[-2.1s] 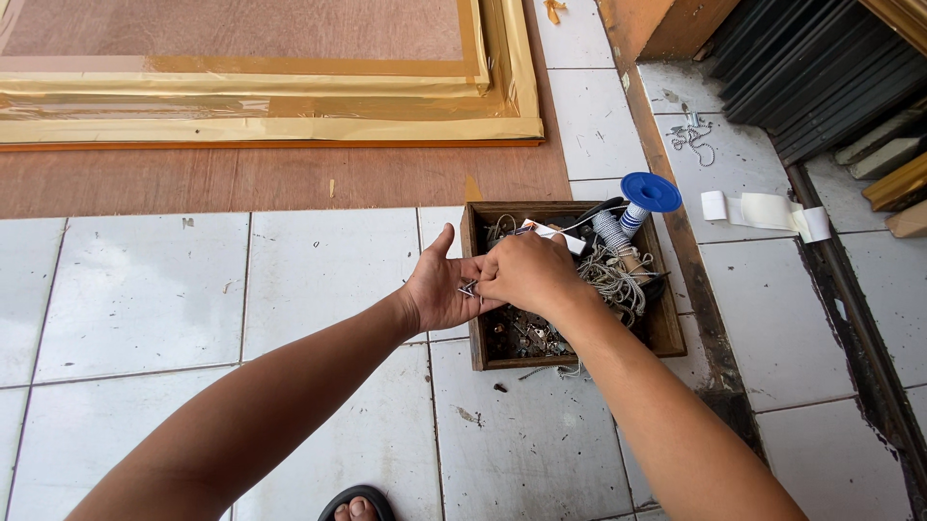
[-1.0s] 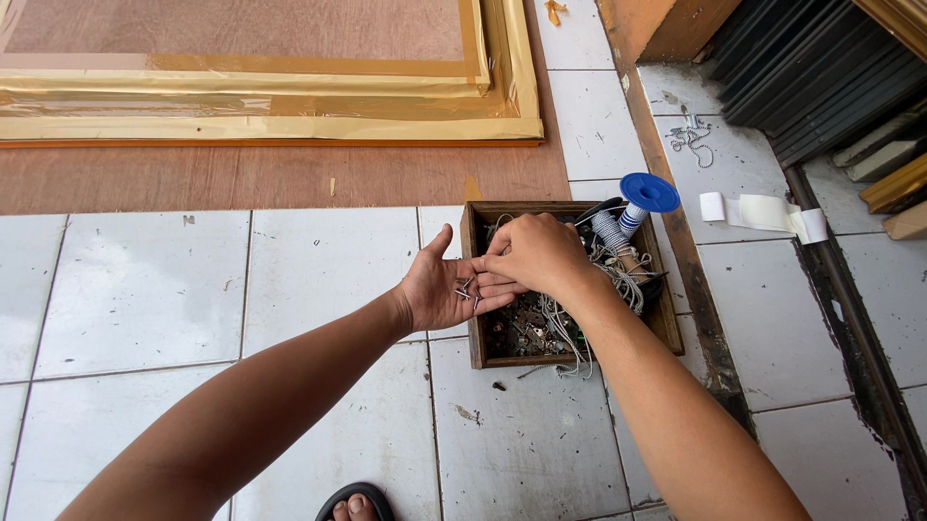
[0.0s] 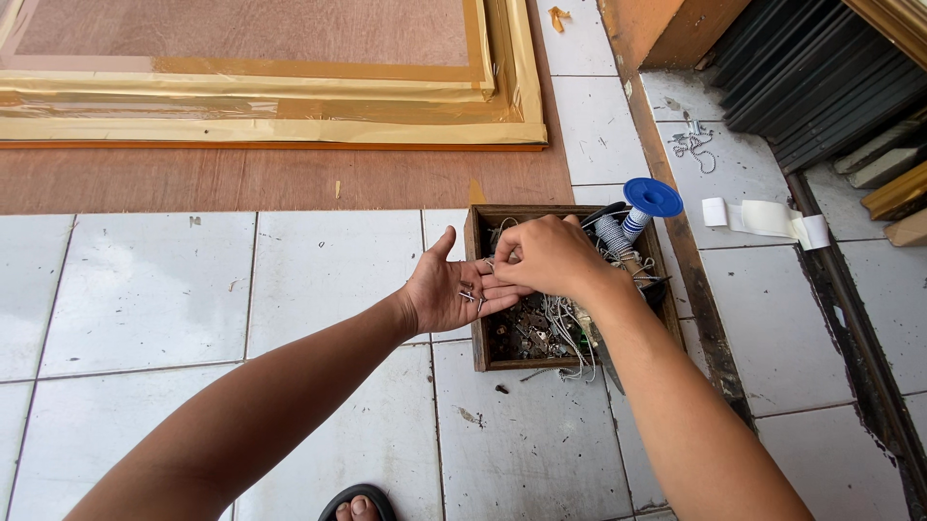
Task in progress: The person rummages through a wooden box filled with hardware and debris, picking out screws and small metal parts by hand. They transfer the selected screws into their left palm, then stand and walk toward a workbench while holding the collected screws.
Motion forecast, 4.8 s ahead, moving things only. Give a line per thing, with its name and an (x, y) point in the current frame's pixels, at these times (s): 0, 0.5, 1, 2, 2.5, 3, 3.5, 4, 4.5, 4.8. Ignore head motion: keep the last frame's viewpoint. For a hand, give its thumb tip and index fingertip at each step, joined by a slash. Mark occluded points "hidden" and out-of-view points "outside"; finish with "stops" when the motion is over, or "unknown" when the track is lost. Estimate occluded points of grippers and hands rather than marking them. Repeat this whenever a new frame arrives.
left hand: (448, 225)/(516, 265) (449, 223)/(518, 261) (447, 232)/(517, 271) (467, 229)/(536, 271) (452, 229)/(518, 269) (452, 228)/(520, 265) (452, 232)/(498, 276) (452, 231)/(504, 275) (451, 229)/(515, 267) (451, 229)/(520, 267)
right hand: (490, 264)/(503, 268) (496, 269)/(506, 273) (514, 255)/(509, 260) (539, 274)/(535, 264) (500, 278)/(503, 278) (506, 257)/(503, 256) (461, 301)/(470, 302) (470, 299)/(479, 299) (494, 273)/(497, 272) (506, 258)/(509, 262)

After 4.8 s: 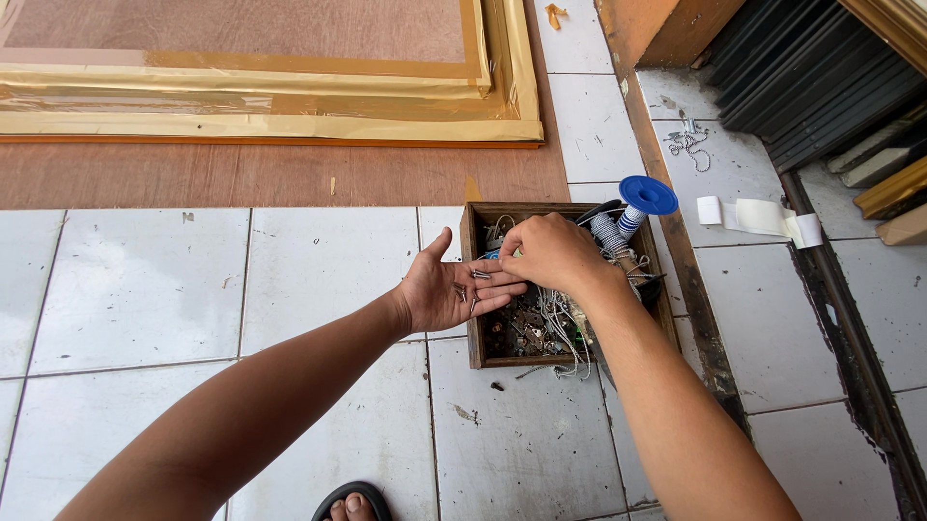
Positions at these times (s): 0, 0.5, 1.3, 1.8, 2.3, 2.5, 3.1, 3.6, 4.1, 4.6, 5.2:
left hand: (446, 226)/(515, 265) (445, 226)/(514, 265) (442, 228)/(506, 265) (441, 227)/(504, 264) (443, 226)/(512, 265) (442, 225)/(514, 265) (465, 244)/(515, 288) (474, 249)/(517, 288) stops
right hand: (501, 256)/(504, 260) (500, 257)/(504, 262) (481, 291)/(484, 287) (472, 290)/(475, 292) (495, 256)/(489, 255) (515, 237)/(511, 238) (534, 259)/(531, 241) (535, 244)/(527, 245) stops

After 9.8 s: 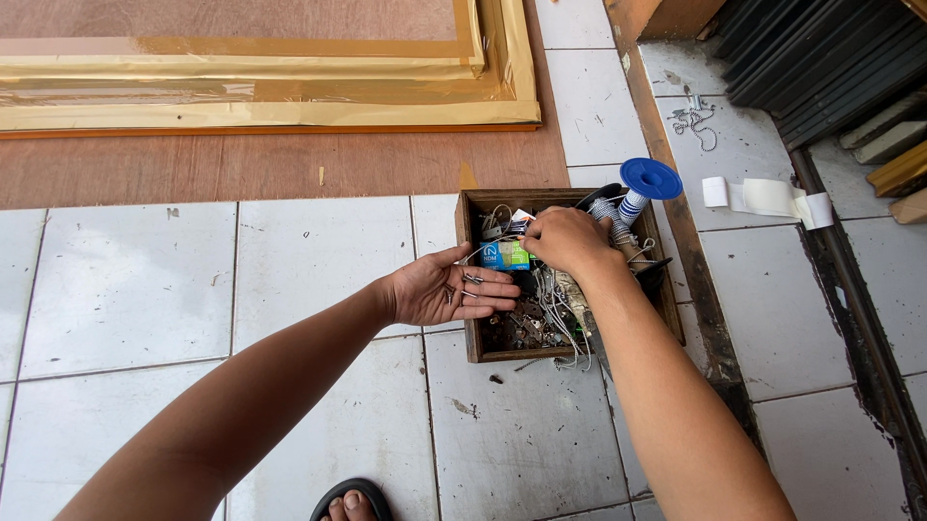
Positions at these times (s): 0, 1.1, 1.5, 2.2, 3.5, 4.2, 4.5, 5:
left hand: (470, 241)/(514, 280) (482, 258)/(513, 283) (485, 279)/(513, 285) stops
right hand: (526, 239)/(522, 238) (520, 299)/(521, 289) (538, 320)/(525, 303) (535, 295)/(527, 277) (529, 324)/(536, 314) (531, 330)/(537, 324) (524, 333)/(534, 332) (525, 304)/(523, 295)

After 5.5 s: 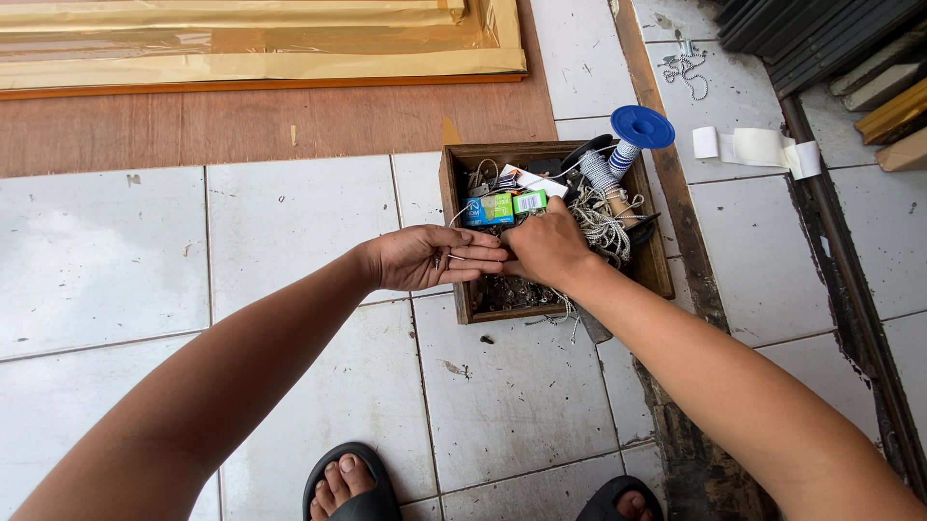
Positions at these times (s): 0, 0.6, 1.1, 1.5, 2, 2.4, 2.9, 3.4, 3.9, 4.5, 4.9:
left hand: (471, 239)/(500, 242) (470, 242)/(498, 245) (470, 239)/(498, 242) (471, 240)/(499, 244) (470, 239)/(500, 243) (471, 239)/(499, 243) (471, 238)/(499, 243) (469, 233)/(499, 242) (449, 194)/(498, 240) stops
right hand: (501, 266)/(519, 253) (536, 283)/(549, 271) (530, 288)/(529, 288) (546, 283)/(554, 281) (545, 278)/(548, 280) (529, 245)/(531, 247) (535, 275)/(539, 284) (522, 280)/(537, 287) (507, 238)/(501, 225) (539, 223)/(534, 230) (559, 292)/(562, 292)

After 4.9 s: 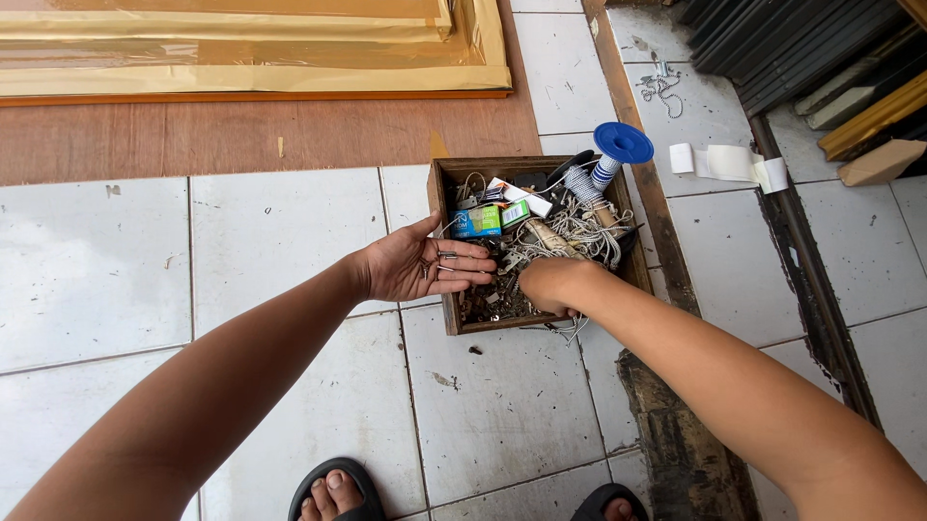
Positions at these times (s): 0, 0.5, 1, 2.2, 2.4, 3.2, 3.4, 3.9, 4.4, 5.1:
worn wooden-handled tool: (568, 253) (568, 253) (568, 253) (568, 253) (568, 253) (568, 253) (568, 253) (568, 253) (606, 236) (611, 239)
left hand: (440, 208)/(490, 253) (442, 209)/(491, 253) (442, 209)/(491, 253) (442, 210)/(490, 255) (442, 209)/(490, 253) (441, 209)/(490, 253) (441, 210)/(490, 254) (444, 211)/(492, 255) (450, 214)/(490, 256) (455, 220)/(492, 258)
right hand: (549, 303)/(551, 303) (529, 260)/(524, 262) (515, 293)/(515, 295) (513, 293)/(505, 290) (514, 278)/(500, 279) (537, 305)/(546, 305) (534, 294)/(535, 297) (541, 306)/(545, 307) (592, 289)/(602, 299) (562, 291)/(562, 298)

